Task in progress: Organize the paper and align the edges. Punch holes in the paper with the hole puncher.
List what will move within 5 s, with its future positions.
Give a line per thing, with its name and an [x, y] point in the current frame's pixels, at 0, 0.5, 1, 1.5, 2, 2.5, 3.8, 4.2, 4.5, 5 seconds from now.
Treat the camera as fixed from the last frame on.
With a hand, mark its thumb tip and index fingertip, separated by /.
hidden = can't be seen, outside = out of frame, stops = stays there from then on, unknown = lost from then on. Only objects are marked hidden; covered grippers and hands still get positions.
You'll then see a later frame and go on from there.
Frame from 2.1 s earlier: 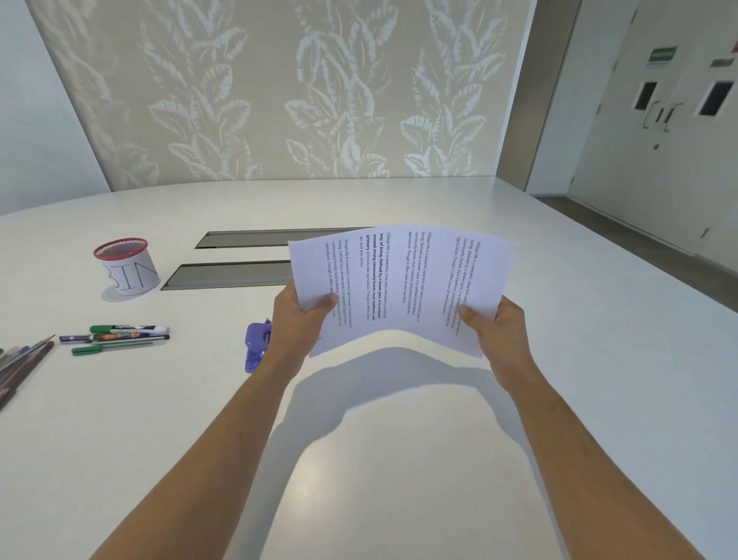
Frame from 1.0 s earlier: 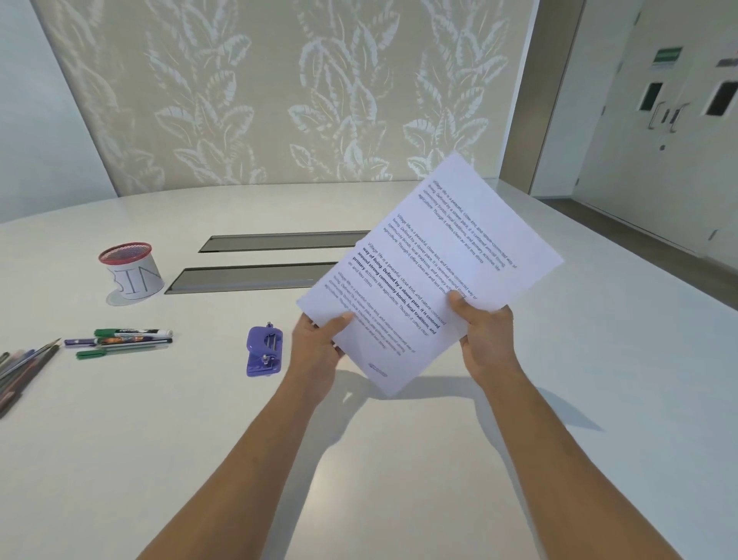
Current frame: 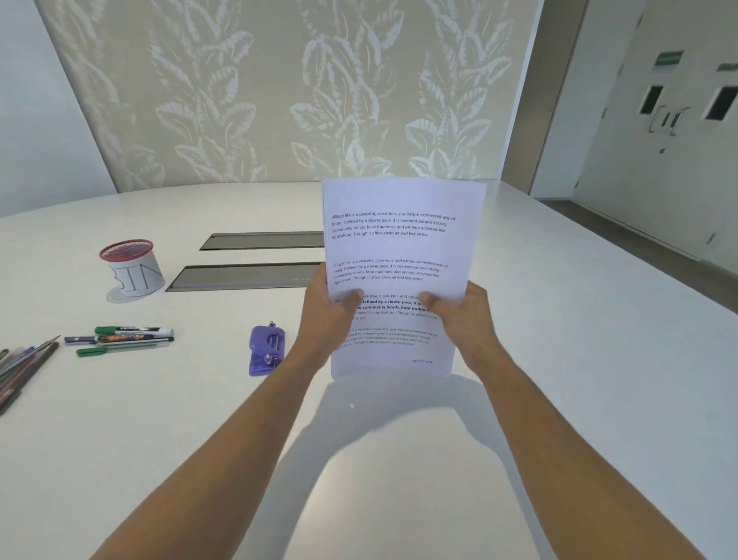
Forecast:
stack of printed white paper: [398, 283] [397, 279] [367, 302] [351, 348] [351, 354] [351, 358] stops
purple hole puncher: [266, 349] [266, 349] [266, 349] [266, 349] [269, 352] [283, 355] [288, 357] stops
left hand: [359, 288]/[354, 267] [354, 302]/[349, 283] [327, 317]/[319, 295] [255, 320]/[247, 323] [274, 339]/[270, 337] [289, 341]/[286, 340] [287, 311]/[280, 319] [288, 317]/[283, 308] [287, 319]/[280, 309] [284, 323]/[281, 312]
right hand: [420, 292]/[424, 279] [420, 312]/[423, 299] [398, 306]/[395, 287] [383, 345]/[376, 332] [382, 352]/[377, 339] [382, 356]/[376, 344] [387, 334]/[378, 340] stops

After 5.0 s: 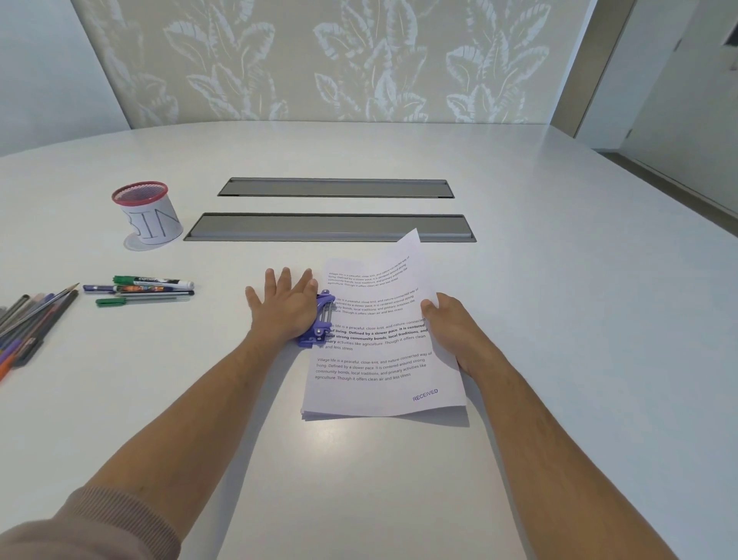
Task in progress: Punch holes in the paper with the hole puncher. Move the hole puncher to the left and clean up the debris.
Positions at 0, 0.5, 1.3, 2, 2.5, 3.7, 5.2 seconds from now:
stack of printed white paper: [376, 327] [377, 325] [380, 323] [422, 303] [474, 230] [491, 278] [491, 261]
left hand: [310, 283]/[306, 269] [312, 280]/[306, 268] [324, 279]/[310, 275] [346, 249]/[340, 258] [408, 202]/[401, 186] [431, 272]/[428, 257] [413, 261]/[407, 244]
right hand: [426, 301]/[411, 304] [426, 301]/[411, 306] [434, 306]/[416, 305] [481, 288]/[462, 286] [545, 236]/[530, 234] [550, 296]/[543, 287] [568, 289]/[574, 268]

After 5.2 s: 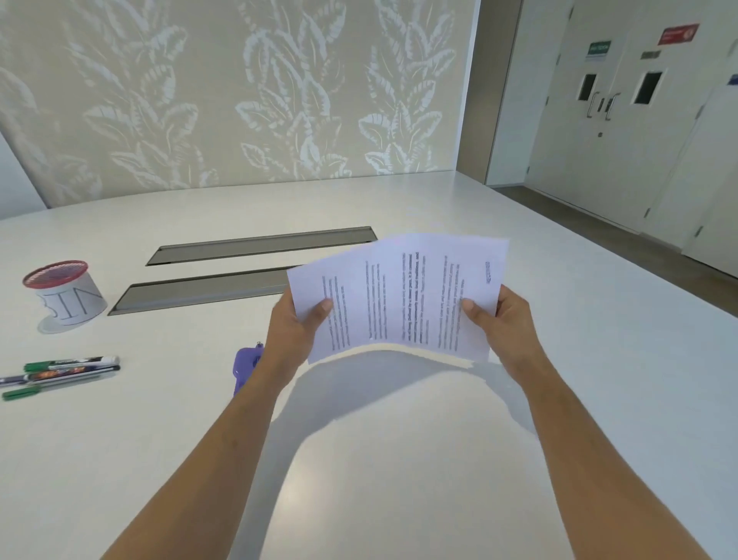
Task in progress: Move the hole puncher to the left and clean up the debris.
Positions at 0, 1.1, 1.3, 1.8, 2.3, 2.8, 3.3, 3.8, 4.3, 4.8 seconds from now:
stack of printed white paper: [397, 293] [401, 287] [410, 284] [396, 287] [398, 333] [409, 332] stops
left hand: [331, 302]/[325, 288] [321, 289]/[310, 281] [301, 276]/[299, 281] [364, 310]/[361, 306] [357, 328]/[367, 318] [370, 336]/[353, 323] [363, 337]/[369, 333] [366, 333]/[356, 335] [309, 321]/[305, 317] [237, 348]/[236, 358]
right hand: [462, 307]/[463, 290] [463, 323]/[461, 309] [466, 329]/[464, 314] [439, 340]/[443, 324] [481, 349]/[482, 335] [485, 360]/[489, 344] [481, 357]/[485, 343] [478, 346]/[494, 339] [412, 329]/[425, 319] [299, 368]/[310, 358]

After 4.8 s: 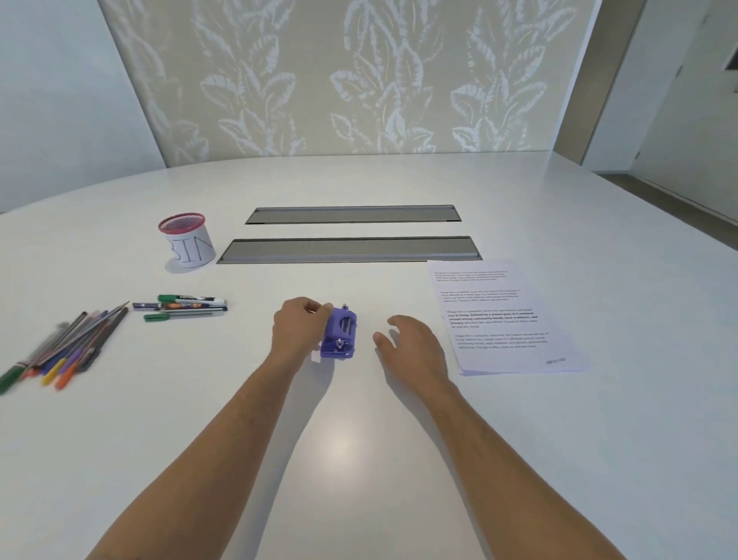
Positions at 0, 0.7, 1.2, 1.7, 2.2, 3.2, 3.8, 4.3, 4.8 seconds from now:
purple hole puncher: [339, 333] [316, 312] [284, 328] stops
tiny white paper scraps: hidden hidden [344, 317] [344, 317] hidden hidden hidden hidden [426, 345]
left hand: [327, 307]/[325, 315] [305, 294]/[308, 310] [275, 307]/[278, 322] [298, 286]/[295, 287] [329, 311]/[339, 321] [334, 313]/[337, 312] [399, 311]/[410, 325] [422, 320]/[433, 327] [355, 311]/[359, 312]
right hand: [381, 334]/[390, 326] [379, 339]/[391, 334] [379, 339]/[390, 338] [380, 339]/[391, 346] [382, 339]/[391, 341] [396, 317]/[396, 311] [438, 298]/[399, 307] [456, 300]/[407, 301] [450, 295]/[404, 299]

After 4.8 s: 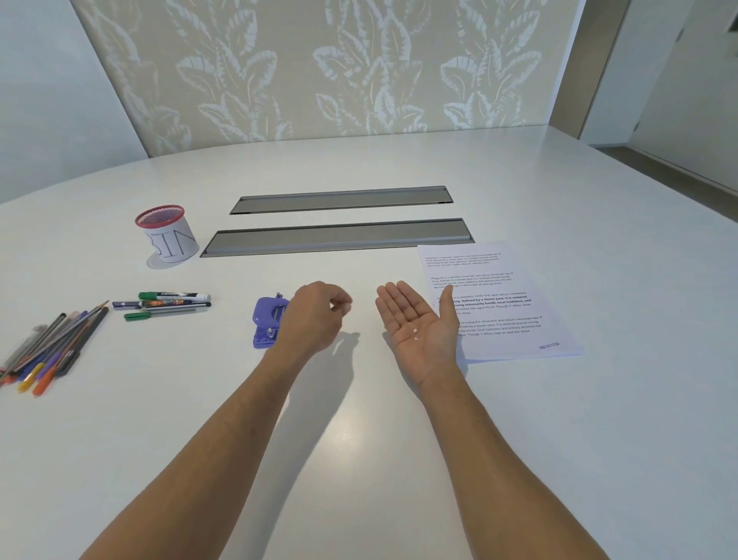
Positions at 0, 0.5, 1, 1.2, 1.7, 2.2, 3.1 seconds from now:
tiny white paper scraps: [415, 335] [412, 335] [412, 337] [410, 336] [415, 335] [412, 337] [339, 280]
left hand: [341, 303]/[345, 303] [300, 340]/[320, 348] [318, 338]/[321, 343] [336, 333]/[344, 337] [405, 309]/[409, 323] [402, 303]/[404, 304] [226, 319]/[234, 316]
right hand: [439, 282]/[392, 288] [436, 282]/[387, 290] [435, 283]/[387, 291] [433, 284]/[385, 292] [440, 287]/[390, 294] [440, 284]/[388, 289] [357, 225]/[315, 237]

